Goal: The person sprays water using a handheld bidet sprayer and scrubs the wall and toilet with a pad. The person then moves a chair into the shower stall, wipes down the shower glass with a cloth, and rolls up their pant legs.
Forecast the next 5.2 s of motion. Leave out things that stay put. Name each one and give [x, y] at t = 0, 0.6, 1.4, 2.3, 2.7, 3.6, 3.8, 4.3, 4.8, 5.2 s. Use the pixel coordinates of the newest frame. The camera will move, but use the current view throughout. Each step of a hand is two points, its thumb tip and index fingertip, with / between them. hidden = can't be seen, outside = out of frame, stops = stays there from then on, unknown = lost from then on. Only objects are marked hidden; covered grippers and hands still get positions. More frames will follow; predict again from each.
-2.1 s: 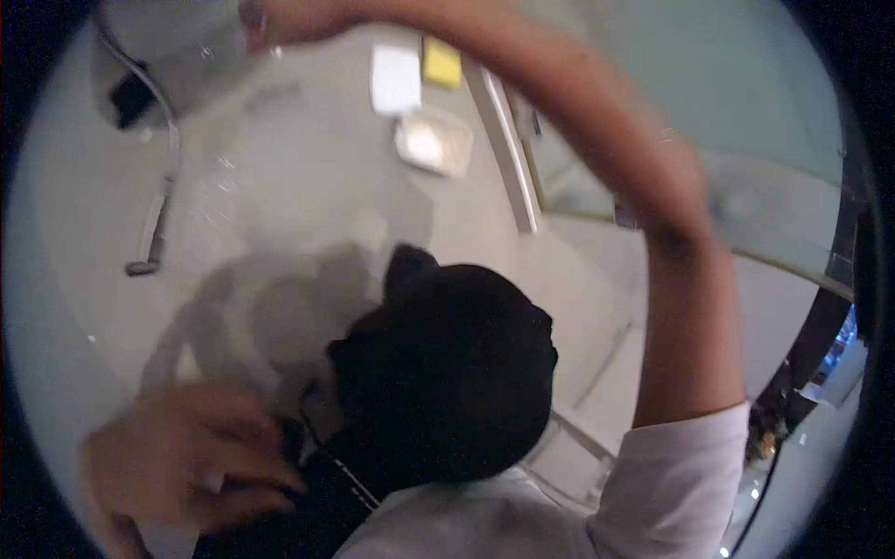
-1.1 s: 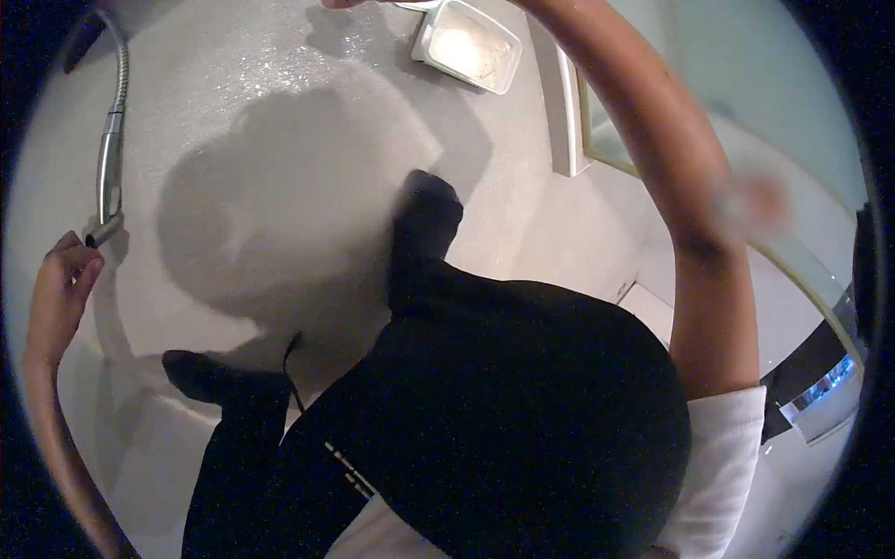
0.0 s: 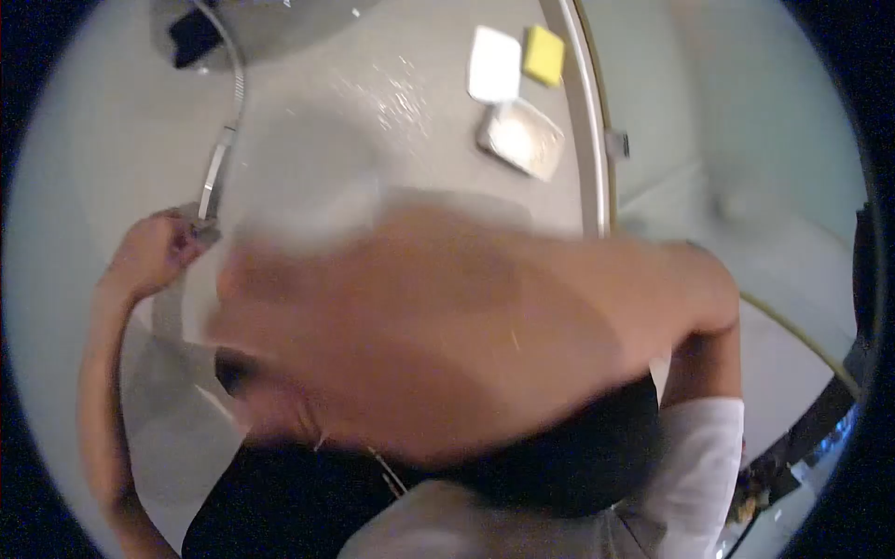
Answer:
chrome handheld bidet sprayer: [214, 179] [214, 179] [214, 179] [214, 179] [214, 179] [214, 179] [214, 179] [157, 218] [48, 199] [28, 296]
left hand: [194, 247]/[180, 248] [163, 257]/[155, 253] [141, 261]/[133, 257] [136, 254]/[129, 251] [135, 218]/[126, 213] [125, 227]/[118, 223] [94, 230]/[92, 229] [100, 241]/[105, 233] [28, 189]/[51, 192] unknown
right hand: [297, 421]/[275, 347] [401, 234]/[392, 224] [368, 297]/[355, 264] [364, 288]/[371, 267] [372, 280]/[355, 249] [382, 271]/[356, 242] [249, 217]/[212, 218] [169, 208]/[154, 188] [40, 228]/[58, 176] [44, 327]/[22, 270]

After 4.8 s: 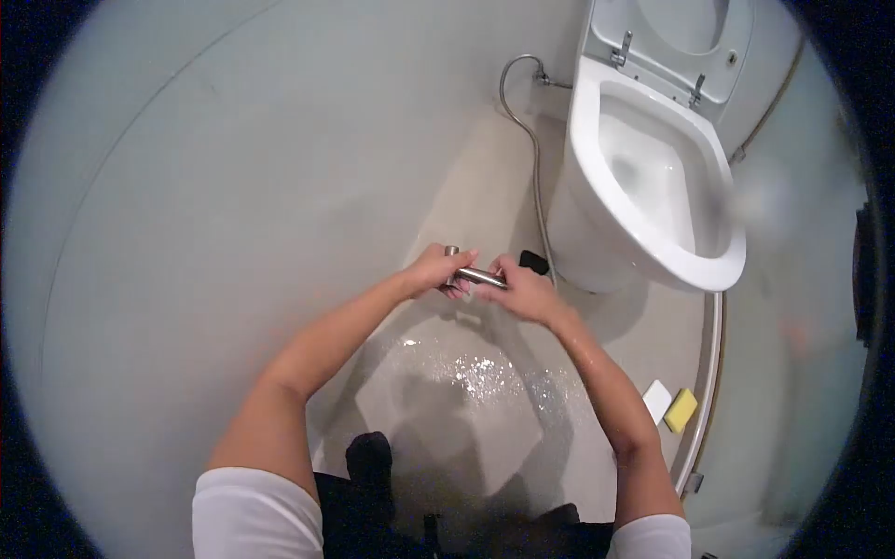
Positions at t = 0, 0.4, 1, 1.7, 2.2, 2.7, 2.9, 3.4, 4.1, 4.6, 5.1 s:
chrome handheld bidet sprayer: [477, 275] [432, 286] [271, 266] [463, 197] [460, 193] [426, 166] [428, 173] [427, 173] outside hidden hidden
black scrub pad: [533, 263] [533, 263] [533, 263] [533, 263] [458, 218] [281, 127] outside outside hidden hidden outside
left hand: [476, 252]/[472, 270] [409, 243]/[433, 275] [284, 232]/[275, 196] [436, 270]/[447, 253] [435, 226]/[439, 211] [258, 164]/[276, 127] outside outside unknown
right hand: [478, 287]/[495, 281] [428, 311]/[454, 280] [274, 300]/[302, 253] [429, 205]/[448, 219] [456, 197]/[469, 208] [422, 173]/[442, 186] [421, 181]/[443, 194] [420, 182]/[440, 194] [292, 9]/[328, 18] unknown

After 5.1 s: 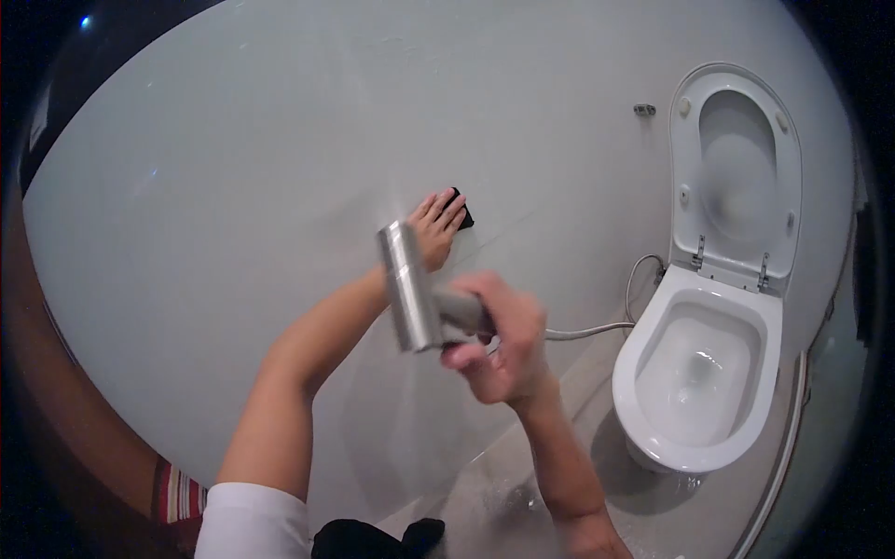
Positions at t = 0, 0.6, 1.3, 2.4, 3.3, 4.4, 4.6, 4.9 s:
chrome handheld bidet sprayer: [447, 307] [645, 229] [587, 338] [581, 427] [557, 447] [587, 462] [590, 481] [564, 484]
black scrub pad: [459, 210] hidden hidden hidden hidden hidden hidden [594, 389]
left hand: [446, 235]/[461, 207] [476, 248]/[492, 223] [496, 288]/[511, 264] [519, 382]/[526, 368] [514, 401]/[521, 384] [561, 404]/[562, 401] [563, 407]/[562, 403] [586, 377]/[587, 381]
right hand: [439, 355]/[459, 298] [641, 245]/[625, 276] [579, 352]/[585, 365] [573, 431]/[589, 440] [550, 451]/[570, 456] [575, 468]/[585, 469] [577, 488]/[589, 488] [552, 489]/[570, 484]

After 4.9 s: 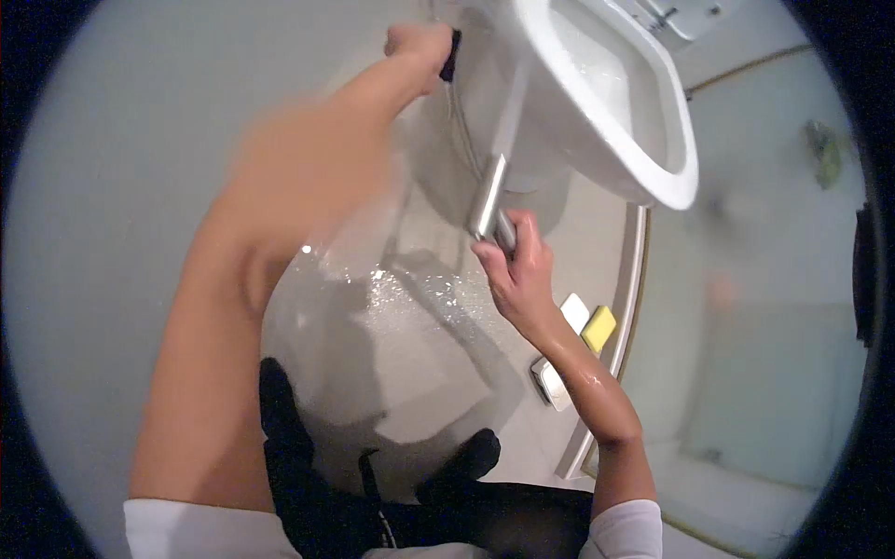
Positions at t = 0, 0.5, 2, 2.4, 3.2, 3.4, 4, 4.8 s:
chrome handheld bidet sprayer: [499, 221] [739, 168] [777, 179] [788, 181] [743, 222] [697, 265] [661, 259] [590, 236]
black scrub pad: [449, 55] outside [599, 22] [607, 24] [603, 19] [618, 19] [705, 156] [655, 112]
left hand: [437, 33]/[433, 42] outside [613, 43]/[612, 31] [618, 46]/[619, 34] [614, 51]/[616, 37] [633, 72]/[631, 61] [684, 187]/[711, 178] [628, 135]/[657, 111]
right hand: [479, 238]/[505, 219] [762, 175]/[708, 173] [792, 194]/[749, 186] [802, 197]/[757, 183] [762, 228]/[727, 216] [713, 272]/[675, 264] [667, 294]/[644, 266] [585, 249]/[573, 252]

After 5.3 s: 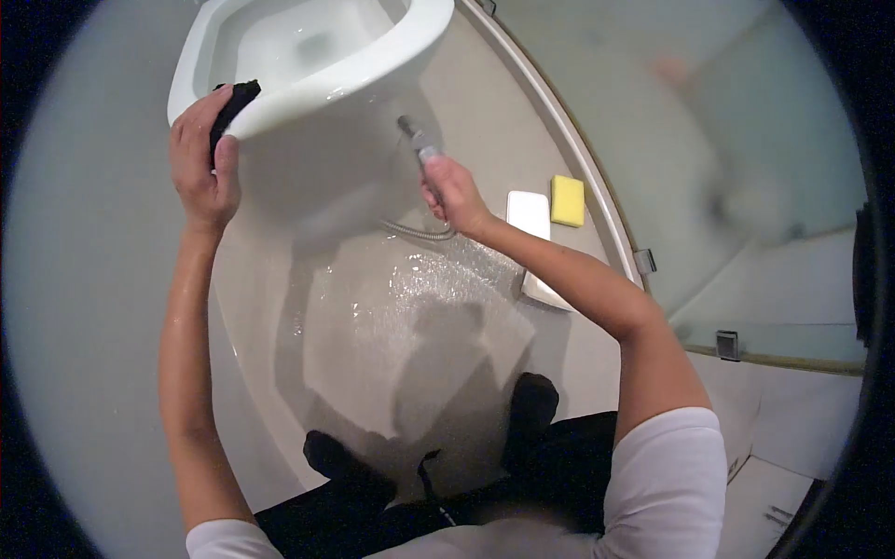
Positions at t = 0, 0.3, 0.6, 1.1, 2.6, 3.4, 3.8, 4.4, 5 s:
chrome handheld bidet sprayer: [422, 150] [372, 221] [362, 233] [416, 170] [529, 77] [510, 81] [509, 67] [557, 81] [564, 68]
black scrub pad: [234, 105] [235, 108] [242, 91] [236, 96] [250, 78] stops
left hand: [227, 128]/[227, 92] [228, 125]/[234, 89] [228, 111]/[235, 79] [228, 109]/[238, 74] [232, 99]/[243, 64] [233, 100]/[245, 64] unknown
right hand: [426, 159]/[419, 178] [360, 230]/[379, 218] [360, 250]/[382, 232] [417, 172]/[416, 193] [546, 75]/[512, 87] [504, 85]/[489, 102] [503, 73]/[493, 91] [549, 77]/[530, 92] [554, 67]/[541, 83]

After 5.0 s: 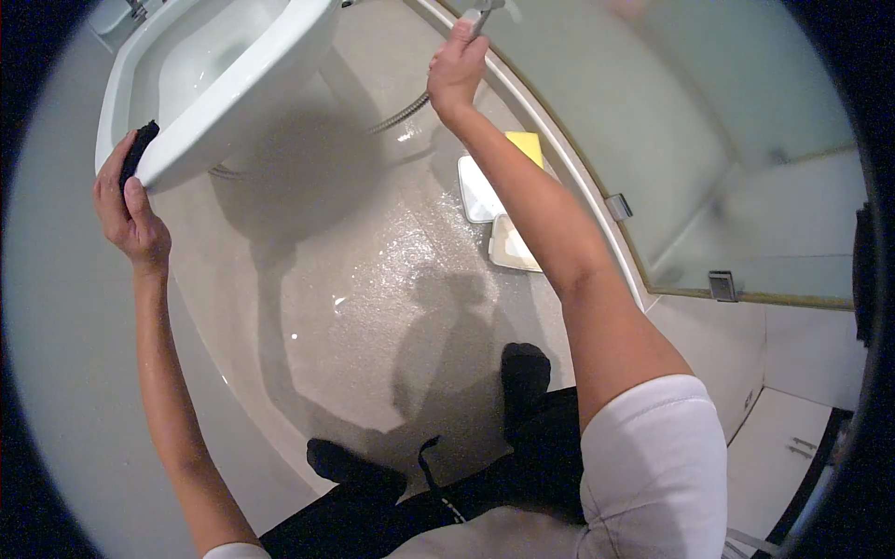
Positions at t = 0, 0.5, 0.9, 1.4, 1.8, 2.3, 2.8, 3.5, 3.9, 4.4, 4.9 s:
chrome handheld bidet sprayer: [477, 20] [564, 4] outside outside outside outside outside outside outside outside outside
black scrub pad: [138, 147] [138, 147] [139, 145] [137, 143] [132, 149] [131, 150] [124, 152] stops
left hand: [128, 175]/[132, 134] [129, 173]/[131, 133] [127, 172]/[131, 133] [128, 172]/[130, 133] [127, 174]/[126, 134] [125, 176]/[123, 137] [122, 177]/[120, 137] [121, 178]/[116, 143] stops
right hand: [463, 20]/[456, 41] outside outside/[469, 2] [445, 3]/[424, 24] outside/[443, 3] outside outside outside unknown

